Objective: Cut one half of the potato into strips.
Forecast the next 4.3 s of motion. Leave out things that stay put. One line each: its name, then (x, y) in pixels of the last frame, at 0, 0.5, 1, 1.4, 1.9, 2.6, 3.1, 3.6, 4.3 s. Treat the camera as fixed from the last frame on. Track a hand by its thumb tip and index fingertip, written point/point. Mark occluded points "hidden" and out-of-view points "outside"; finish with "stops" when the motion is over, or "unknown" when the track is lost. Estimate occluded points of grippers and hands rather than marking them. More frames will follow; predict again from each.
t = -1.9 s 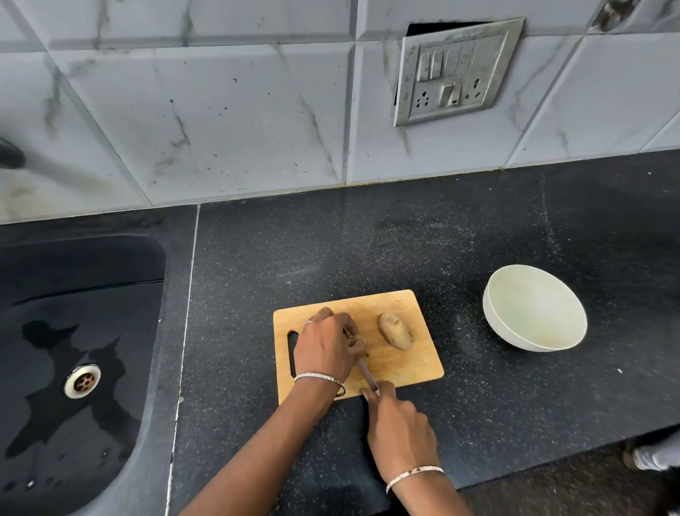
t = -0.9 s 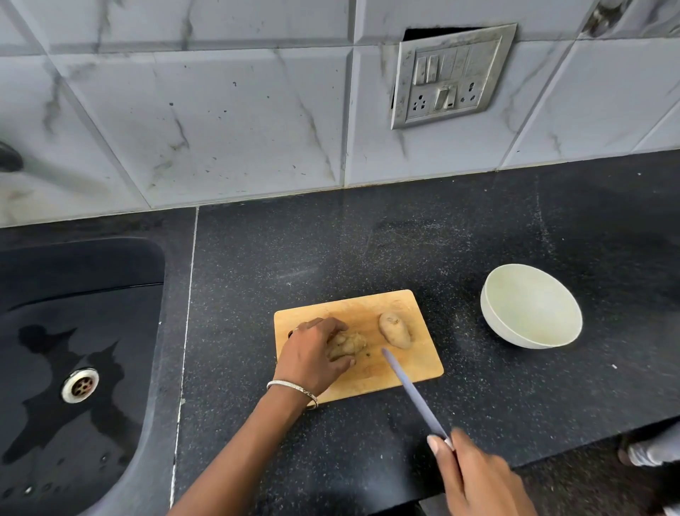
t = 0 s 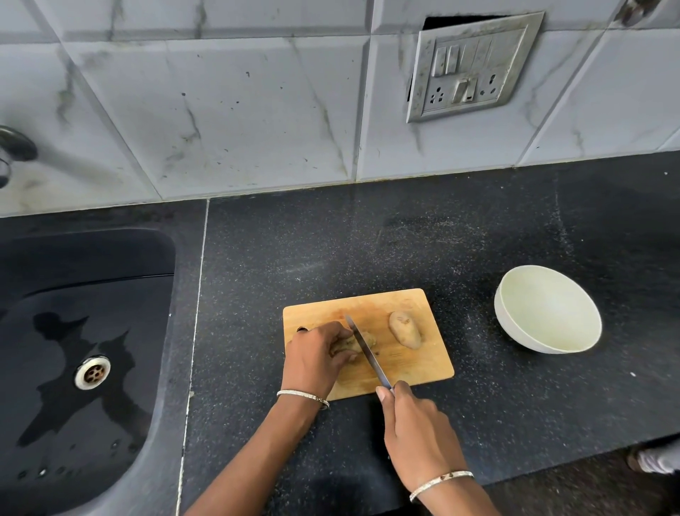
kitchen knife: (372, 359) (362, 350) (367, 369) (368, 370) (373, 377) (376, 385) (388, 407) (404, 396) (373, 373)
left hand: (356, 350)/(350, 335) (355, 352)/(349, 336) (355, 351)/(349, 335) (355, 353)/(349, 335) (371, 345)/(357, 326) (368, 341)/(358, 327) (370, 341)/(359, 329) (353, 362)/(348, 330) (352, 358)/(345, 339)
right hand: (380, 384)/(388, 396) (366, 372)/(376, 379) (371, 388)/(381, 385) (372, 391)/(381, 387) (373, 391)/(382, 389) (380, 403)/(390, 410) (392, 427)/(407, 426) (426, 442)/(425, 438) (381, 398)/(391, 407)

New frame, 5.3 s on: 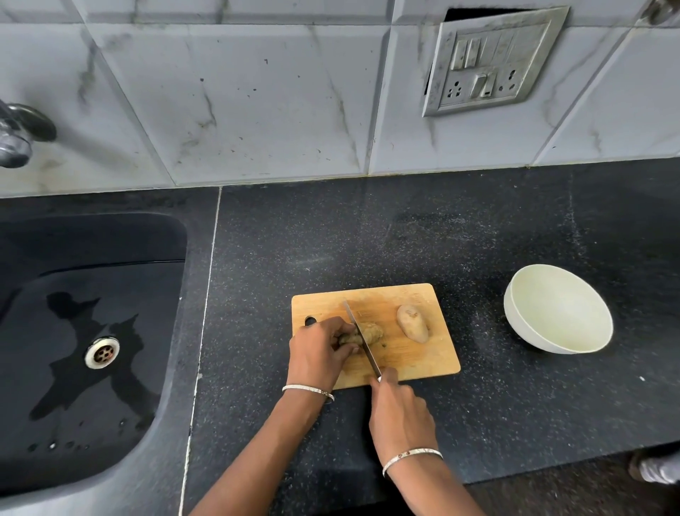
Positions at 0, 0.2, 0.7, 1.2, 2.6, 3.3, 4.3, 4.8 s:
kitchen knife: (367, 349) (364, 347) (364, 349) (368, 359) (368, 356) (359, 343) (365, 365) (366, 366)
left hand: (356, 346)/(353, 330) (357, 348)/(354, 331) (358, 349)/(354, 332) (364, 349)/(355, 322) (356, 350)/(353, 337) (354, 349)/(353, 339) (370, 344)/(354, 318) (368, 335)/(356, 314)
right hand: (371, 371)/(381, 373) (367, 366)/(377, 372) (370, 370)/(379, 371) (373, 375)/(383, 374) (381, 381)/(387, 390) (367, 370)/(375, 371) (369, 376)/(377, 380) (367, 376)/(377, 377)

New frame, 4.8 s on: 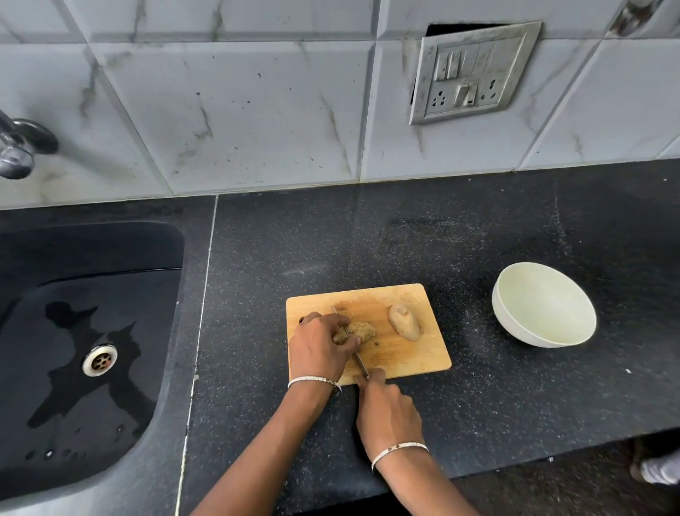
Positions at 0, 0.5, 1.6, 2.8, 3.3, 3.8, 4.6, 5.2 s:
kitchen knife: (359, 363) (360, 364) (360, 366) (370, 357) (362, 359) (357, 359) (348, 348) (348, 351)
left hand: (360, 332)/(348, 313) (360, 332)/(349, 314) (345, 345)/(336, 321) (343, 349)/(340, 334) stops
right hand: (360, 372)/(370, 374) (359, 374)/(370, 375) (367, 391)/(378, 398) (384, 388)/(389, 404) (374, 386)/(380, 400) (364, 385)/(374, 391) (354, 374)/(363, 376) (354, 375)/(363, 378)

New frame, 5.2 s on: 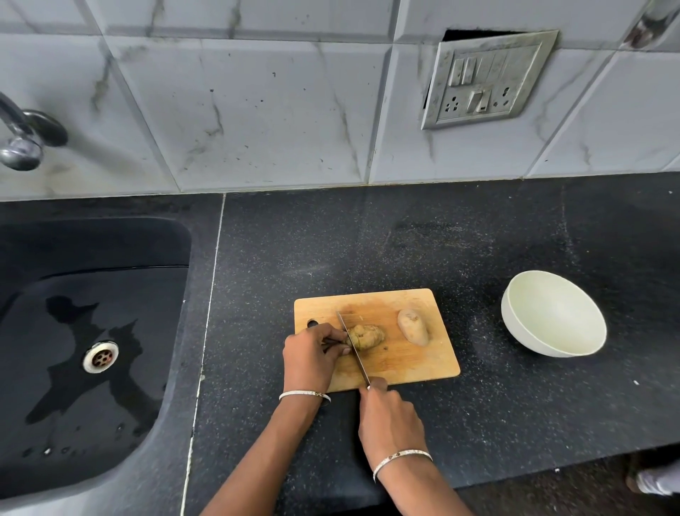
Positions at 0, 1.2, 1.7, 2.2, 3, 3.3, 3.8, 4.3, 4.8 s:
kitchen knife: (357, 355) (365, 370) (366, 376) (386, 413) (413, 396) (394, 386) (365, 370) (357, 358) (355, 355)
left hand: (347, 350)/(348, 339) (371, 350)/(354, 319) (365, 338)/(353, 320) (365, 339)/(353, 322) (362, 350)/(351, 323) (360, 345)/(352, 321) (348, 350)/(341, 332) (345, 341)/(343, 332) (343, 341)/(342, 333)
right hand: (363, 380)/(372, 383) (366, 384)/(376, 384) (367, 393)/(377, 402) (390, 437)/(409, 436) (447, 457)/(435, 440) unknown

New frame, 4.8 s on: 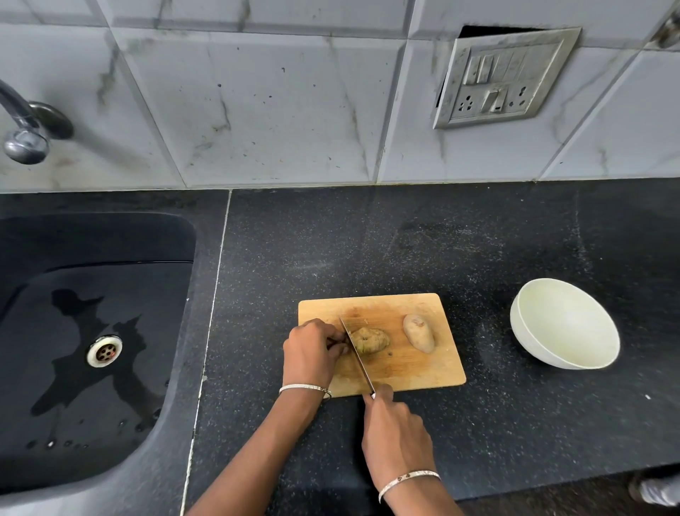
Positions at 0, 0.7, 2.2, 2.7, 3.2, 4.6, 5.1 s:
kitchen knife: (359, 361) (362, 372) (364, 381) (361, 371) (358, 369) (370, 361) (366, 363)
bunch of small potato strips: hidden hidden (328, 338) (336, 342) (328, 342) (343, 342) (339, 342)
left hand: (346, 345)/(346, 337) (346, 348)/(344, 340) (337, 337)/(338, 333) (343, 347)/(340, 338) (336, 343)/(339, 341) (360, 349)/(353, 330) (350, 350)/(347, 332)
right hand: (367, 387)/(375, 388) (369, 403)/(378, 409) (371, 411)/(384, 408) (368, 399)/(377, 419) (364, 397)/(375, 399) (379, 389)/(385, 393) (375, 390)/(380, 402)

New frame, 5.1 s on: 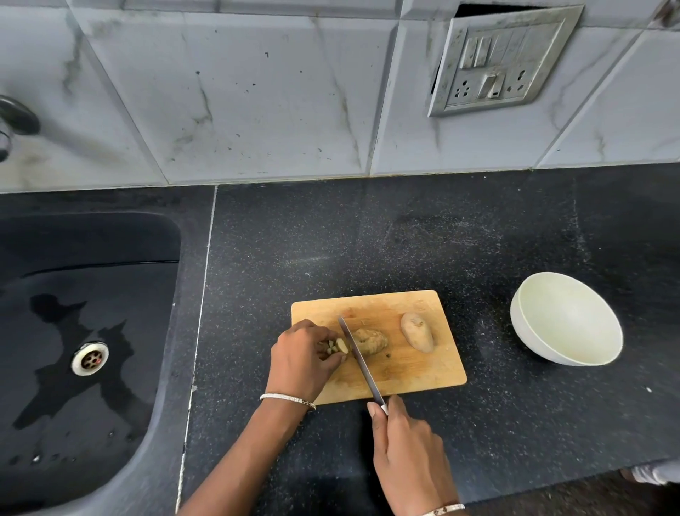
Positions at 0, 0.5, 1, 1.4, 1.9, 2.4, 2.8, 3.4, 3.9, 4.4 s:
kitchen knife: (364, 368) (365, 376) (370, 375) (382, 371) (371, 372) (366, 372) (368, 369) (362, 366) (362, 369) (374, 365)
scored potato half: (369, 342) (369, 342) (373, 340) (385, 338) stops
left hand: (348, 354)/(343, 334) (343, 351)/(342, 331) (351, 349)/(348, 328) (362, 348)/(359, 326) (355, 351)/(349, 332) (352, 351)/(348, 337) (356, 351)/(348, 336) (349, 346)/(346, 336) (348, 343)/(346, 332) (343, 344)/(345, 324)
right hand: (374, 398)/(380, 408) (373, 407)/(378, 423) (378, 404)/(386, 417) (388, 402)/(399, 416) (379, 403)/(387, 418) (371, 401)/(379, 411) (371, 398)/(378, 409) (366, 398)/(375, 404) (365, 398)/(368, 419) (380, 396)/(385, 414)

